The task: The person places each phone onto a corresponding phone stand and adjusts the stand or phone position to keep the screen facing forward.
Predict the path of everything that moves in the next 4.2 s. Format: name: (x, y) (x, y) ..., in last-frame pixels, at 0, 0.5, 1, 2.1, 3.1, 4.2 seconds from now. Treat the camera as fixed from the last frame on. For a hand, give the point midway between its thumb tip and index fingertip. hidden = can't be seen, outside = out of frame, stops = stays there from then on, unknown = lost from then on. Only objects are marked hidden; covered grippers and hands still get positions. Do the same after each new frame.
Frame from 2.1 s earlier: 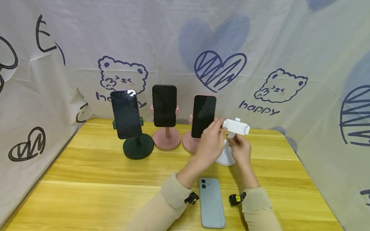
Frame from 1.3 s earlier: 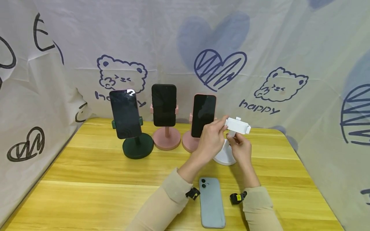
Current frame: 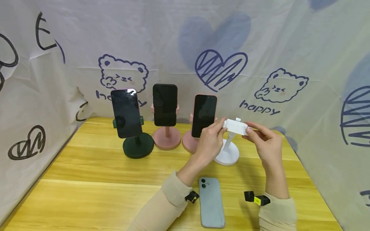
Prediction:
light blue smartphone: (212, 202) (212, 202) (212, 202) (213, 204) (209, 182) (204, 145)
left hand: (223, 122) (219, 131) (219, 168) (209, 202) (207, 177) (200, 143)
right hand: (242, 126) (242, 126) (242, 126) (242, 126) (242, 126) (227, 131)

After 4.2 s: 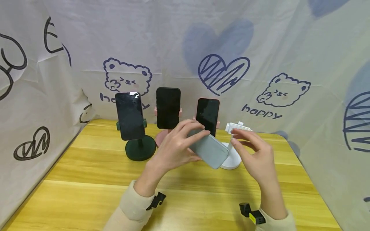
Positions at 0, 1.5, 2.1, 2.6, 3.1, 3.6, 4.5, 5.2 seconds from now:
light blue smartphone: (207, 148) (209, 144) (203, 140) (210, 146) (211, 145) (217, 136) (210, 134) (214, 139)
left hand: (203, 146) (195, 135) (193, 135) (199, 142) (200, 139) (195, 126) (203, 135) (200, 135)
right hand: (229, 134) (210, 143) (216, 138) (214, 139) (217, 138) (226, 131) (218, 135) (214, 139)

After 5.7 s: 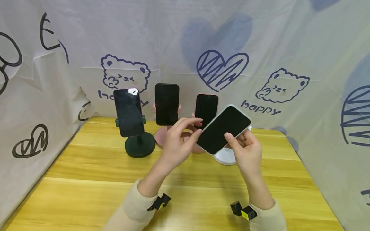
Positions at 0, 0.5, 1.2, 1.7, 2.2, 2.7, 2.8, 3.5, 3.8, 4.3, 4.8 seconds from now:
light blue smartphone: (224, 130) (250, 111) (254, 106) (253, 108) (252, 109) (253, 109) (253, 109) (251, 109) (249, 110) (246, 110) (245, 109)
left hand: (199, 127) (210, 121) (224, 123) stops
right hand: (224, 131) (247, 115) (253, 108) (249, 109) (247, 109) (248, 111) (249, 111) (247, 111) (245, 115) (242, 111) (248, 91)

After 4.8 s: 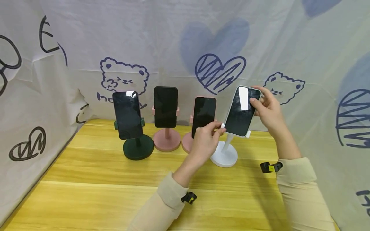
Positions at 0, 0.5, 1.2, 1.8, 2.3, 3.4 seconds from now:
light blue smartphone: (242, 112) (242, 112) (241, 113) (241, 114) (241, 115) (236, 128)
right hand: (245, 94) (245, 95) (245, 96) (245, 97) (244, 99) (240, 113)

